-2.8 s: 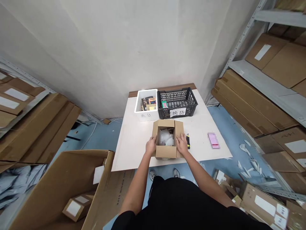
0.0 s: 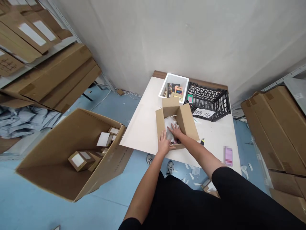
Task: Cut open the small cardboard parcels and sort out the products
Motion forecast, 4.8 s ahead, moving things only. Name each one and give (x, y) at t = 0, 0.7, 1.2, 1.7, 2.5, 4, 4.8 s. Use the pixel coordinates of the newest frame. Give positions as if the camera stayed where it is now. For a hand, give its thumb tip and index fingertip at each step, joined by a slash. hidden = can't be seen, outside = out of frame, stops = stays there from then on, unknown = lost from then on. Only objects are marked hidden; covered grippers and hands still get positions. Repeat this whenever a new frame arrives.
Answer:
open cardboard box with white padding: (174, 125) (176, 125) (175, 124) (175, 124) (173, 121) (150, 121) (150, 121)
small green product box: hidden (173, 131) (172, 126) (171, 122) (171, 119) (188, 131) (187, 131)
left hand: (176, 148)/(170, 146) (176, 147)/(170, 145) (174, 146)/(169, 145) (174, 146)/(169, 145) (173, 142)/(169, 141) (187, 133)/(187, 127) (185, 138)/(187, 127)
right hand: (175, 141)/(168, 127) (175, 124)/(175, 124) unknown

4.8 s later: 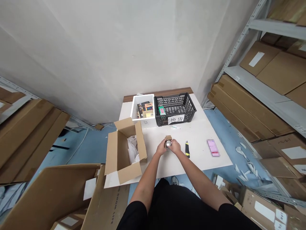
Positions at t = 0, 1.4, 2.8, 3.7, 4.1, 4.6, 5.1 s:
small green product box: (168, 142) (175, 143) (178, 147) stops
pink tumbler: (168, 144) (175, 142) (179, 123) (183, 122) (182, 122) (179, 128) (176, 139)
left hand: (169, 149)/(168, 138) (175, 150)/(174, 141) (183, 120)/(170, 101) (190, 120)/(171, 100) (187, 117)/(169, 101) (181, 118)/(179, 112) (176, 133)/(176, 129)
right hand: (168, 146)/(169, 142) (176, 145)/(177, 140) (178, 134)/(183, 111) (181, 135)/(190, 112) (180, 136)/(192, 113) (179, 139)/(185, 121) (176, 144)/(177, 142)

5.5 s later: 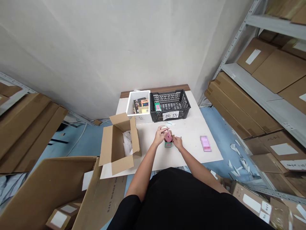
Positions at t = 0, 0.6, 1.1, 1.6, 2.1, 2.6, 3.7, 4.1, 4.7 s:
open cardboard box with white padding: (120, 143) (120, 143) (120, 143) (120, 143) (120, 143) (120, 143) (123, 143) (128, 141) (157, 131)
small green product box: (169, 142) (167, 139) (168, 140) (168, 140) (167, 138) (161, 104) stops
left hand: (167, 131)/(168, 128) (165, 137)/(165, 134) (164, 141)/(165, 136) (165, 144)/(167, 140) (165, 138)/(165, 134) (161, 106)/(156, 99) (129, 139)/(127, 130) (127, 167)/(126, 157) (151, 155)/(151, 155)
right hand: (172, 136)/(172, 141) (170, 137)/(170, 141) (170, 143)/(170, 138) (170, 145)/(169, 141) (167, 139)/(169, 137) (164, 105)/(164, 102) (136, 137)/(135, 130) (131, 163)/(132, 153) (162, 155)/(163, 155)

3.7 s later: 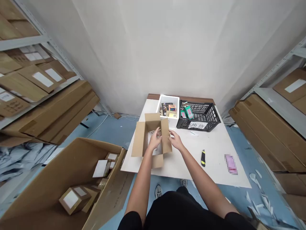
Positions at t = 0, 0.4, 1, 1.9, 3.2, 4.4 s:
open cardboard box with white padding: (153, 139) (154, 139) (192, 136) hidden hidden hidden
left hand: (162, 136)/(160, 128) (152, 163)/(152, 153) (185, 158)/(186, 157) outside (178, 181)/(181, 168) (81, 175)/(78, 171)
right hand: (168, 137)/(167, 129) (156, 161)/(158, 152) (195, 161)/(198, 161) unknown

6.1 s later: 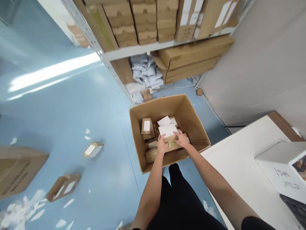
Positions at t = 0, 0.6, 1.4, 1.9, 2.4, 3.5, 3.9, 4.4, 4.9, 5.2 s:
small taped cardboard parcel: (169, 135) (243, 164) (271, 213) outside (280, 227) outside outside (280, 224) (281, 226) outside
black and yellow utility knife: hidden outside outside outside outside outside outside (295, 229) outside outside
right hand: (176, 141)/(173, 133) (243, 180)/(249, 169) (258, 226)/(260, 215) outside/(270, 227) outside outside outside outside/(290, 221) outside outside

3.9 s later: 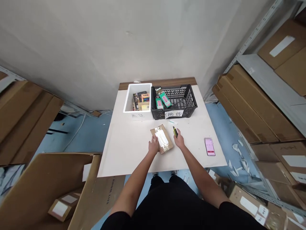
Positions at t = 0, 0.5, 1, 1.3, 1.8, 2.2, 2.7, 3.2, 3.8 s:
black and yellow utility knife: (175, 132) (161, 133) (165, 142) (170, 151) (177, 139) (176, 137) (172, 143) (173, 146) (174, 145)
right hand: (174, 136)/(176, 129) (160, 137)/(159, 131) (166, 149)/(164, 143) (172, 158)/(169, 152) (169, 143)/(179, 136) (176, 141)/(179, 134) (174, 148)/(172, 141) (176, 152)/(173, 144) (175, 152)/(173, 144)

